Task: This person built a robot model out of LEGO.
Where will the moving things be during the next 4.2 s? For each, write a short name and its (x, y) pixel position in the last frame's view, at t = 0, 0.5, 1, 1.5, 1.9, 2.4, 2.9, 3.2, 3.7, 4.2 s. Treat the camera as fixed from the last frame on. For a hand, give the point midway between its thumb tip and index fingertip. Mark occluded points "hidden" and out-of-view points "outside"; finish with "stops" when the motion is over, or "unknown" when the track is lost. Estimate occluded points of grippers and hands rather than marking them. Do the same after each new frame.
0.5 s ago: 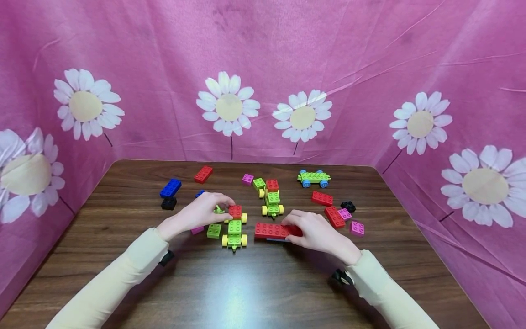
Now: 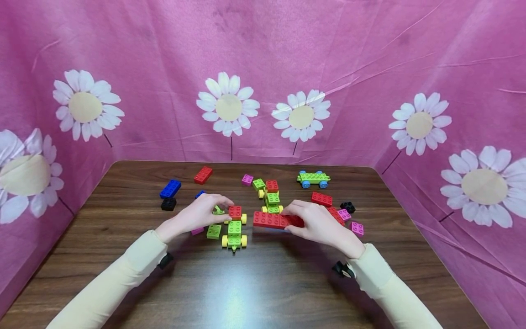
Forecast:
green LEGO cart with yellow wheels: (272, 198) (272, 198) (272, 198) (272, 198) (272, 198) (272, 198) (272, 198) (272, 198) (277, 202) (279, 213)
long red LEGO brick assembly: (277, 221) (268, 212) (257, 209) (254, 208) (253, 208) (253, 209) (256, 212) stops
left hand: (236, 214) (235, 213) (236, 213) (238, 212) (243, 214) stops
right hand: (288, 225) (279, 216) (268, 211) (265, 212) (263, 211) (263, 211) (270, 208) (284, 189) (283, 189) (285, 198)

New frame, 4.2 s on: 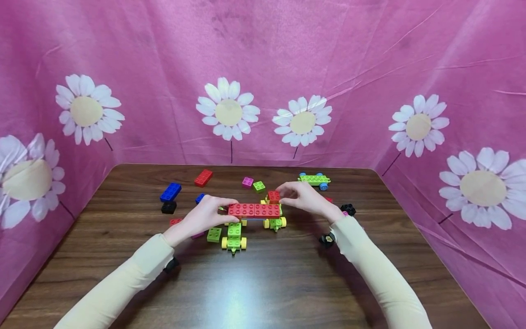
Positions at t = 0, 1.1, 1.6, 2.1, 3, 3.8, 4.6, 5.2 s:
green LEGO cart with yellow wheels: (275, 211) (277, 225) stops
left hand: (244, 215) (248, 214) (250, 212) (251, 209) (247, 202) stops
right hand: (283, 198) (285, 210) (284, 209) (285, 208) (283, 206) (283, 207) stops

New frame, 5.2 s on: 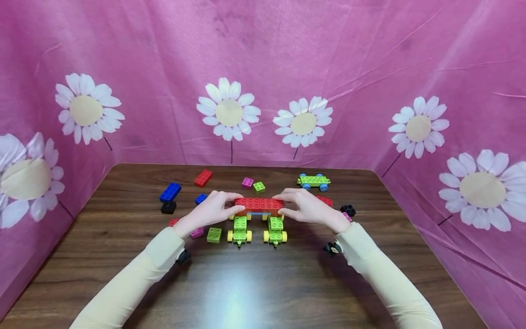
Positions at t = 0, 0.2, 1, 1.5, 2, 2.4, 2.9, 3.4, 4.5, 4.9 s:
black square LEGO brick: (168, 207) (168, 207) (168, 207) (168, 207) (171, 211) (172, 210) (197, 195) (229, 196) (235, 198) (237, 197)
left hand: (249, 205) (248, 205) (218, 195) (170, 206) (170, 212) (174, 211) (200, 197) (233, 199) (241, 202) (243, 202)

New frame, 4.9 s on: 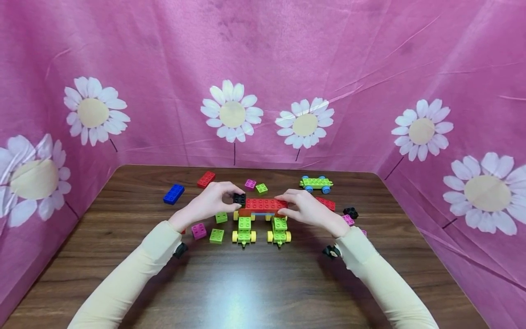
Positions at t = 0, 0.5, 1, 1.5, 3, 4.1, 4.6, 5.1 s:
black square LEGO brick: (351, 213) (351, 213) (351, 213) hidden (358, 211) (298, 202) (293, 205) (291, 205)
left hand: (245, 203) (246, 204) (247, 204) (247, 205) (252, 215) (247, 208) stops
right hand: (281, 207) (281, 207) (281, 207) (297, 202) (366, 211) (307, 204) (301, 208) (299, 208)

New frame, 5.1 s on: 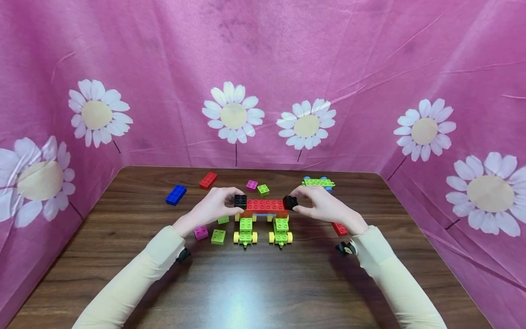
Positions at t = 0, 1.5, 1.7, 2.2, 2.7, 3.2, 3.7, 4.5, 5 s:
left hand: (248, 206) (246, 202) (246, 202) (246, 203) (246, 203) (246, 204) (247, 204) (235, 204) (226, 229)
right hand: (298, 205) (293, 202) (293, 202) (292, 202) (287, 203) stops

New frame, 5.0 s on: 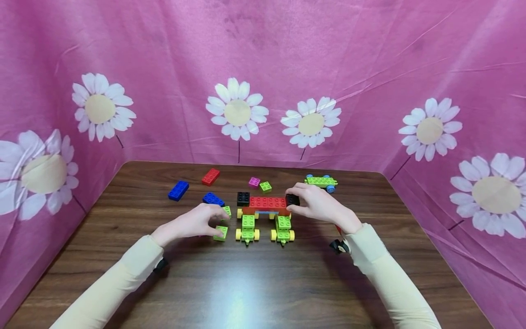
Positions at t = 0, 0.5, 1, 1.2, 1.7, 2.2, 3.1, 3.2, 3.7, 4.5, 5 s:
lime green square LEGO brick: (220, 233) (221, 232) (219, 215) (220, 204) (238, 186) (259, 190) (263, 199) stops
left hand: (231, 231) (229, 235) (225, 218) (225, 205) (243, 190) (266, 192) (271, 201) stops

